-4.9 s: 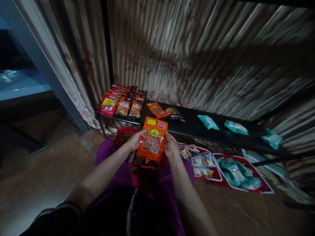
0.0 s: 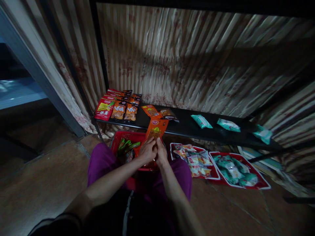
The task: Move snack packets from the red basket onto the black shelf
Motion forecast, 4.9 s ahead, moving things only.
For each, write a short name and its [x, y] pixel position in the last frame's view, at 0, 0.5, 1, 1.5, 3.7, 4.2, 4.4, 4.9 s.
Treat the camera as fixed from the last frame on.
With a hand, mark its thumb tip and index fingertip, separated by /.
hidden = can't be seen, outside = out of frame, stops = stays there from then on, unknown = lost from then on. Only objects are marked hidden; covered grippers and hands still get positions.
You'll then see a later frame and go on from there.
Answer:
orange snack stick packet: [156, 132] [160, 134] [157, 129] [153, 123] [150, 103] stops
left hand: [155, 148]/[158, 140] [151, 142]/[157, 140] [153, 132]/[151, 133] [149, 125]/[147, 126] [146, 107]/[145, 103] [146, 108]/[145, 105] stops
right hand: [158, 138]/[154, 137] [162, 140]/[162, 138] [161, 134]/[161, 135] [159, 125]/[157, 127] unknown

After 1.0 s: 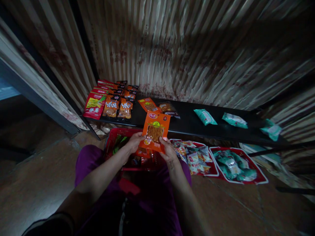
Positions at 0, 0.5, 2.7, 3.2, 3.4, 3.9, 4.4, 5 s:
orange snack stick packet: [155, 131] [150, 123] [147, 97] [146, 98] [146, 98] [145, 98] stops
orange snack stick packet: [149, 106] [149, 106] [149, 106] [149, 106] [149, 106] [149, 106] [149, 106] [165, 110]
left hand: [149, 136]/[147, 136] [145, 126]/[144, 126] [143, 102]/[142, 96] [143, 103]/[142, 99] [143, 102]/[142, 99] [144, 103]/[143, 100] [143, 104]/[143, 101] [151, 106]/[153, 104]
right hand: [159, 138]/[159, 137] [157, 126]/[155, 126] unknown

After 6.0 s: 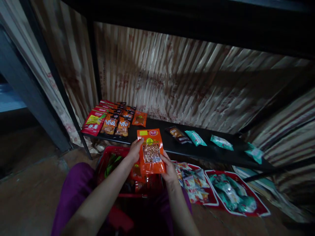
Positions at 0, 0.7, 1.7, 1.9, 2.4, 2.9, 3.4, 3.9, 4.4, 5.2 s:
orange snack stick packet: [152, 151] [148, 160] [149, 160] [149, 161] [146, 160] [147, 159] [149, 155] [147, 150] [148, 152] [150, 150]
left hand: [144, 138]/[142, 139] [143, 138]/[142, 142] [142, 154]/[142, 154] [141, 154]/[141, 156] [139, 152]/[138, 153] [140, 155]/[140, 154] [139, 163]/[143, 152] [138, 160]/[141, 149] [142, 162]/[144, 150] [145, 169]/[151, 164]
right hand: [160, 155]/[159, 148] [161, 159]/[160, 155] [160, 151]/[161, 149] [159, 151]/[160, 149] [157, 157]/[158, 154] [157, 155]/[159, 151] [159, 152]/[161, 149] [155, 163]/[158, 155] [156, 163]/[159, 151] [151, 159]/[148, 153]

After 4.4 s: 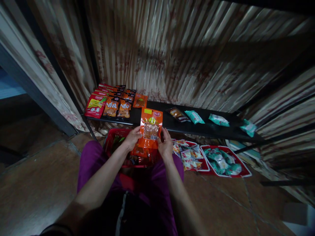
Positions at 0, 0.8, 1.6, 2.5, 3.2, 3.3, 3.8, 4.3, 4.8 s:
orange snack stick packet: [151, 128] [152, 126] [152, 135] [145, 137] [145, 137] [146, 136] [149, 133] [148, 127] [147, 126]
left hand: [146, 136]/[147, 127] [149, 142]/[154, 139] [147, 136]/[151, 134] [138, 124]/[138, 128] [139, 130]/[138, 130] [140, 132]/[139, 132] [143, 143]/[145, 137] [143, 139]/[144, 133] [142, 137]/[143, 132]
right hand: [158, 137]/[161, 128] [154, 133]/[151, 129] [158, 135]/[152, 135] [155, 135]/[152, 135] [155, 133]/[153, 132] [155, 132]/[153, 132] [158, 130]/[156, 129] [154, 139]/[154, 131] [153, 139]/[153, 129]

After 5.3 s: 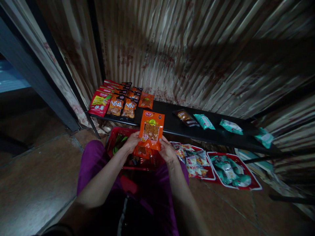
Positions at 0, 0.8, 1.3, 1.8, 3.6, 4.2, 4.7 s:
orange snack stick packet: [151, 130] [152, 125] [153, 108] [150, 99] [148, 99] stops
left hand: [146, 141]/[147, 135] [147, 129]/[146, 130] [147, 114]/[146, 110] [145, 107]/[146, 101] [144, 107]/[145, 104] stops
right hand: [159, 140]/[158, 135] [157, 134]/[157, 131] [157, 115]/[158, 113] [154, 106]/[155, 103] [152, 106]/[152, 103] [149, 104]/[148, 101] [148, 106]/[147, 102]

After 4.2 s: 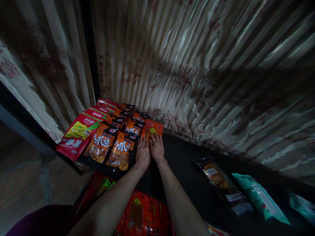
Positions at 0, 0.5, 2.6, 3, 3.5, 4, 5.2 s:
orange snack stick packet: [153, 134] [151, 133] [149, 140] stops
orange snack stick packet: [136, 214] [136, 214] [137, 211] [137, 223] outside outside [141, 235]
left hand: [147, 146]/[148, 140] [146, 146]/[148, 141] outside outside outside outside outside
right hand: [153, 140]/[152, 135] [151, 143]/[151, 136] [148, 224]/[146, 219] outside unknown

